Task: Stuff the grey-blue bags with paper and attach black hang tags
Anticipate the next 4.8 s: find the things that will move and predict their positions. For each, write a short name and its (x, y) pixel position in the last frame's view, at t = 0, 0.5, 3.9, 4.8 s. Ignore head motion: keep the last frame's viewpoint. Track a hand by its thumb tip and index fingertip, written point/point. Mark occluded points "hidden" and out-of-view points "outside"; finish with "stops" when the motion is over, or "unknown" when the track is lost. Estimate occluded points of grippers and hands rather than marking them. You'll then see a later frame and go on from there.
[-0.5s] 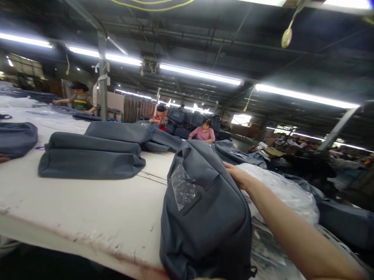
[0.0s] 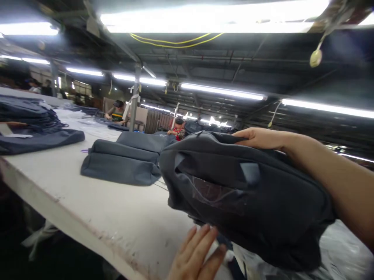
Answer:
grey-blue fabric bag: (243, 198) (199, 219) (174, 213) (162, 222)
left hand: (215, 266)/(221, 248) (165, 188)/(164, 176) (136, 170)/(131, 171) (129, 194)/(109, 187)
right hand: (235, 150)/(224, 146) (219, 176)/(207, 172) (207, 235)/(212, 232) (183, 250)/(187, 260)

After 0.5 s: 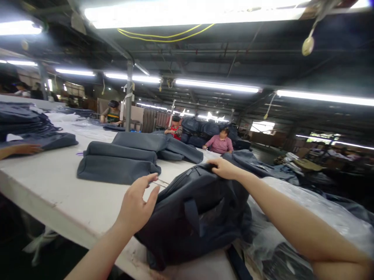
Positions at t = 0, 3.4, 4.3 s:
grey-blue fabric bag: (196, 214) (170, 210) (159, 219)
left hand: (158, 187)/(158, 175) (131, 170)/(126, 172) (126, 194)/(105, 189)
right hand: (214, 171)/(203, 167) (202, 230)/(208, 227) (180, 246)/(184, 255)

